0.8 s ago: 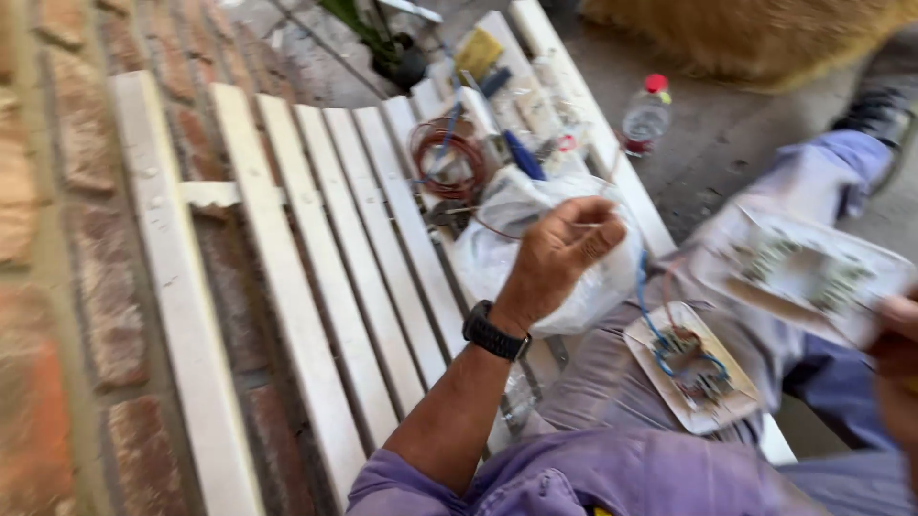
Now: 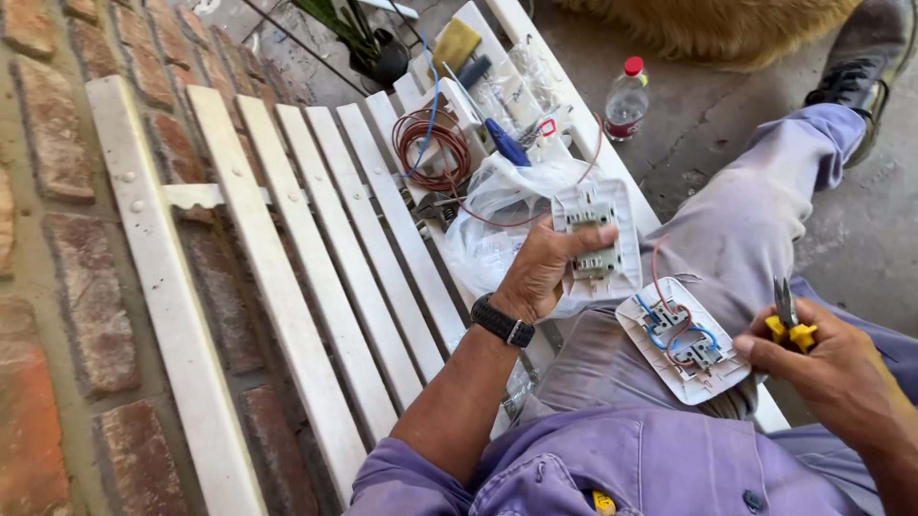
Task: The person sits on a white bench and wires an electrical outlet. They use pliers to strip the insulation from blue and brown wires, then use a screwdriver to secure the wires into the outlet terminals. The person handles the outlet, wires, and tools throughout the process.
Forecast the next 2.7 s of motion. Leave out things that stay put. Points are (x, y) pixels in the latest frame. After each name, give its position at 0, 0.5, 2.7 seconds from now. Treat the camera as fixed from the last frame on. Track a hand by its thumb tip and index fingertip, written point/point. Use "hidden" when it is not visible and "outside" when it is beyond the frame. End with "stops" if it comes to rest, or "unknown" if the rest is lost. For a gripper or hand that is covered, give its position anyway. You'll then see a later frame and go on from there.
white outlet with blue and brown wires: (683, 340) (698, 300) hidden
yellow-handled pliers: (787, 321) (811, 317) hidden
left hand: (615, 236)/(614, 217) (593, 238)/(605, 228) (688, 291)/(695, 295)
right hand: (738, 344)/(750, 341) (751, 341)/(767, 317) unknown

